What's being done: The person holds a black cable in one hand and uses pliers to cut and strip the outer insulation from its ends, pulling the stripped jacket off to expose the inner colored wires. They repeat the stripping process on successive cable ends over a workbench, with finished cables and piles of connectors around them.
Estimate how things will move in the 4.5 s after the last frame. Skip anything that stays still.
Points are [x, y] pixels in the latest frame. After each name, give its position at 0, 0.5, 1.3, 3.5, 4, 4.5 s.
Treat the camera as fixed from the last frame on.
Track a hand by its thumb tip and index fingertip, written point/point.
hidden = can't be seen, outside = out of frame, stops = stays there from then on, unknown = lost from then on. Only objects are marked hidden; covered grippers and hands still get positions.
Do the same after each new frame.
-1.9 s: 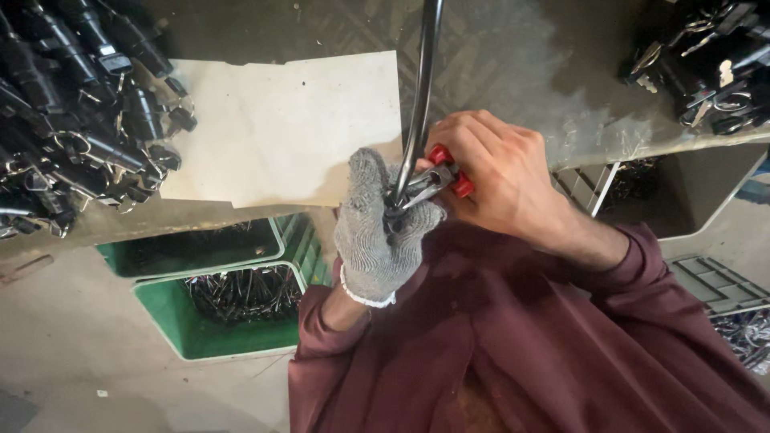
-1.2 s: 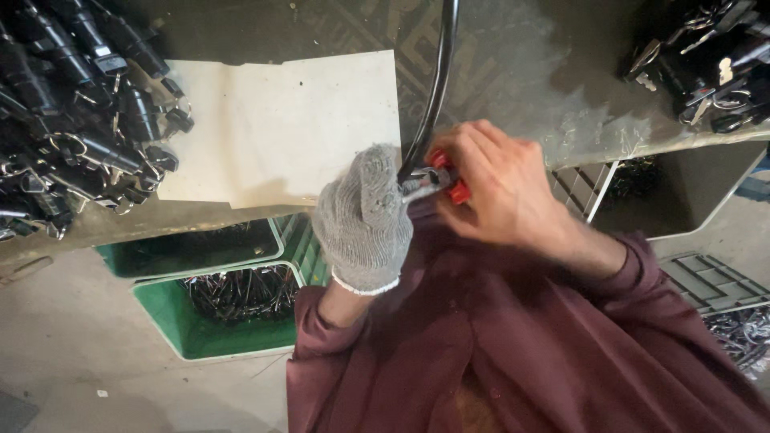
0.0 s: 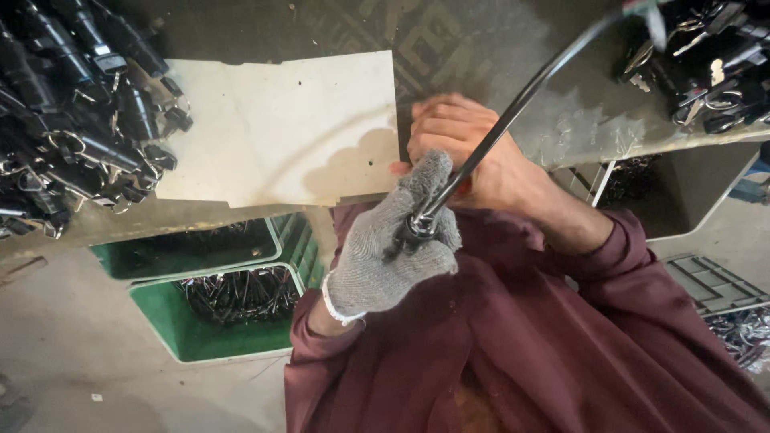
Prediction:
red-handled needle-nose pliers: [455, 184] [456, 185] [438, 171] [445, 65] stops
black ignition switch with cable: [481, 150] [471, 136] [429, 135] outside outside outside
black ignition switch with cable: hidden hidden hidden hidden [389, 61] [347, 275]
left hand: [451, 258]/[436, 170] [448, 261]/[437, 166] [426, 200]/[379, 134] [121, 39]/[71, 2] [383, 212]/[317, 122] [362, 183]/[362, 156]
right hand: [398, 177]/[424, 162] [400, 177]/[430, 164] [416, 161]/[441, 143] unknown

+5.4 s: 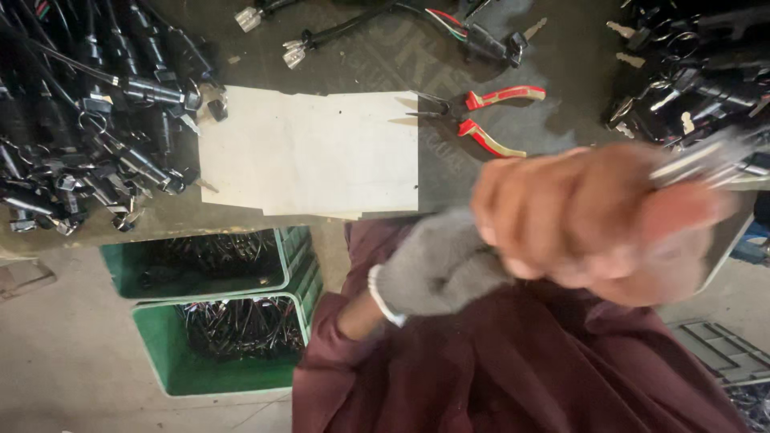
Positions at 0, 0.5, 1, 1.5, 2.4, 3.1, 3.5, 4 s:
red-handled needle-nose pliers: [469, 113] [469, 113] [469, 113] [469, 113] [469, 113] [471, 117] [459, 192] [439, 202]
black ignition switch with cable: [529, 241] [370, 179] [361, 216] [352, 179] [353, 250] [356, 143] [439, 164] [433, 183]
left hand: [496, 272]/[507, 255] [383, 186]/[370, 164] [413, 210]/[387, 186] [410, 202]/[398, 180] [421, 250]/[423, 229] [357, 188]/[366, 165] [391, 216]/[394, 181] [408, 245]/[379, 175]
right hand: [741, 188]/[628, 255] [412, 191]/[425, 160] [428, 196]/[413, 174] [426, 199]/[415, 172] [421, 251]/[424, 263] [447, 155]/[485, 102] [434, 204]/[435, 186] [420, 205]/[438, 185]

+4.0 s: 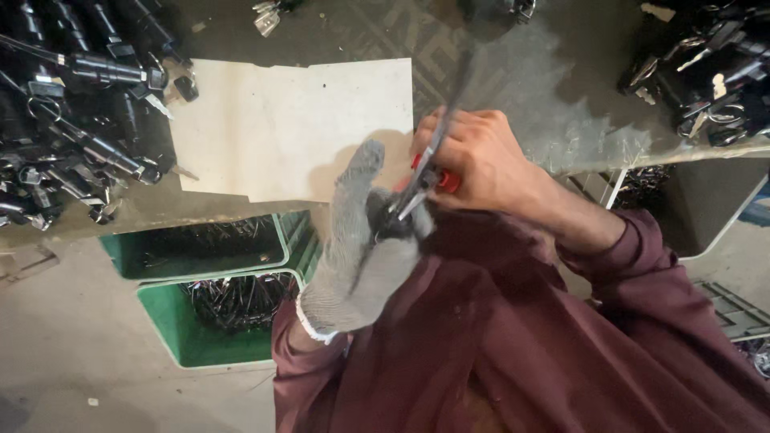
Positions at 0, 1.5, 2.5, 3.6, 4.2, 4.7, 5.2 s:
red-handled needle-nose pliers: [436, 177] [449, 192] [443, 95] stops
black ignition switch with cable: [428, 156] [477, 163] [94, 61] stops
black ignition switch with cable: hidden hidden hidden [389, 186] [522, 224] [345, 160] [326, 214]
left hand: [401, 228]/[367, 150] [414, 247]/[411, 188] [373, 134]/[342, 83] [371, 202]/[368, 167] [510, 253]/[507, 240] [375, 166]/[368, 139] [416, 196]/[386, 183]
right hand: [414, 181]/[434, 158] [418, 193]/[421, 157] outside [403, 209]/[403, 187] [713, 189]/[647, 238] [425, 160]/[408, 136] [420, 189]/[407, 153]

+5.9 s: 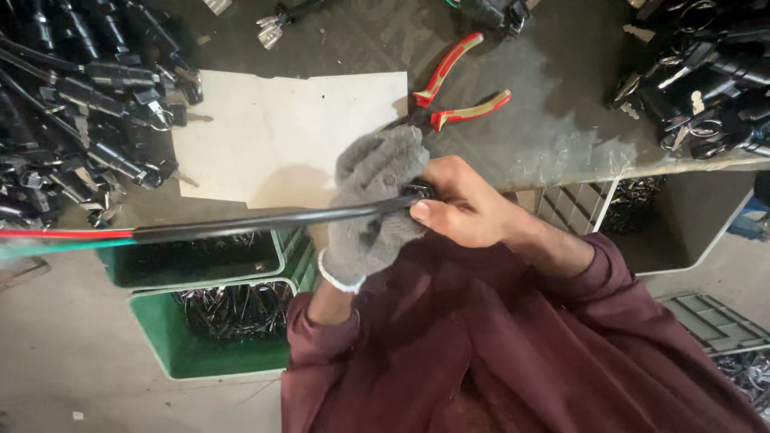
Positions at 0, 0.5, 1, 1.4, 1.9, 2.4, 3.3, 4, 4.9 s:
red-handled needle-nose pliers: [433, 109] [433, 109] [433, 109] [454, 105] [413, 183] [422, 183] [425, 193] [442, 205] [430, 110]
black ignition switch with cable: [331, 214] [328, 250] [331, 121] [377, 123] [405, 145] [422, 151] [403, 152] [483, 193] [96, 70]
left hand: [425, 214]/[415, 158] [420, 245]/[422, 222] [389, 180]/[367, 131] [373, 200]/[380, 178] [362, 213]/[370, 162] [370, 216]/[367, 160] [398, 217]/[360, 187] [418, 268]/[418, 198] [303, 150]/[252, 112]
right hand: [414, 201]/[390, 186] [423, 237]/[402, 239] [400, 219]/[401, 140] [437, 148]/[456, 101] [413, 181]/[403, 142] [410, 180]/[417, 155] [415, 187]/[436, 171] [400, 203]/[421, 178] unknown

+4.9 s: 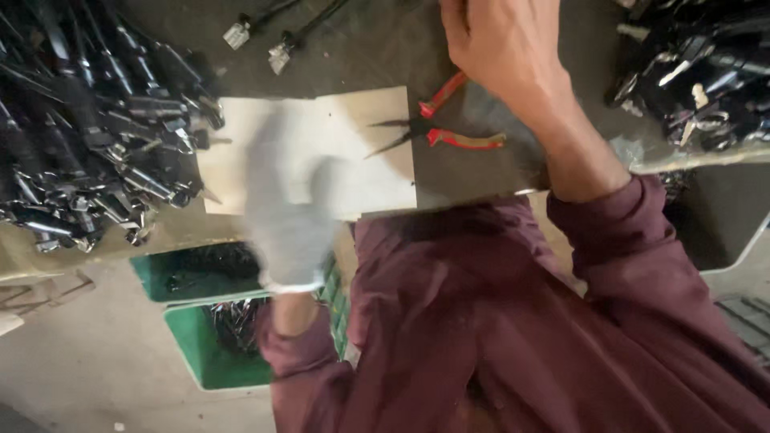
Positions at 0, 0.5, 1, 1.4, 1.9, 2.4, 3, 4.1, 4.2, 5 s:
black ignition switch with cable: [331, 12] [410, 149] [384, 284] [386, 222] [537, 218] [335, 160] [345, 202] [350, 235] [331, 249] [365, 115]
left hand: [314, 165]/[266, 133] [415, 243]/[395, 197] [421, 232]/[402, 189] [343, 228]/[350, 196] [503, 273]/[508, 258] [359, 177]/[366, 155] [409, 196]/[384, 176] [425, 250]/[423, 223] [420, 250]/[421, 222] [364, 191]/[368, 173]

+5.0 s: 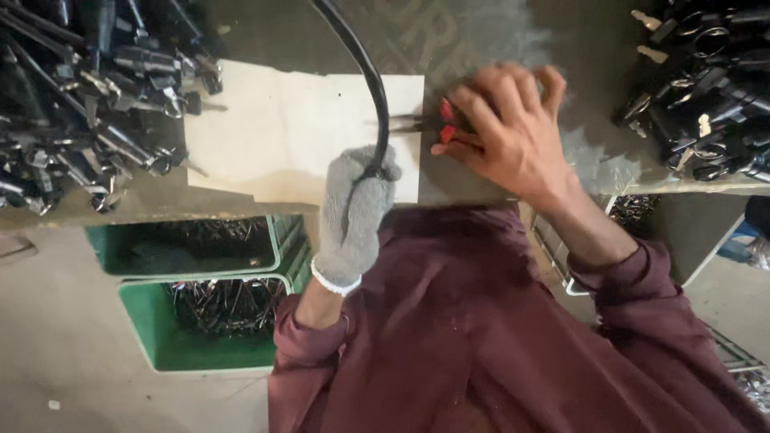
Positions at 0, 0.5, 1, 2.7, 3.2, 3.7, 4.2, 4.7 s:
red-handled needle-nose pliers: [448, 123] [434, 183] [436, 174] [449, 200] [445, 85] stops
black ignition switch with cable: [379, 102] [467, 154] [415, 144] [471, 160] hidden hidden hidden hidden
black ignition switch with cable: hidden hidden hidden hidden hidden outside [449, 147] [403, 216]
left hand: [371, 182]/[375, 163] [389, 223]/[376, 157] [417, 232]/[374, 160] [429, 255]/[411, 180] [253, 135]/[176, 112] [417, 163]/[388, 105] [424, 199]/[423, 202] [297, 195]/[346, 165]
right hand: [436, 157]/[461, 92] [418, 186]/[430, 166] [432, 186]/[435, 153] [423, 200]/[427, 170] unknown

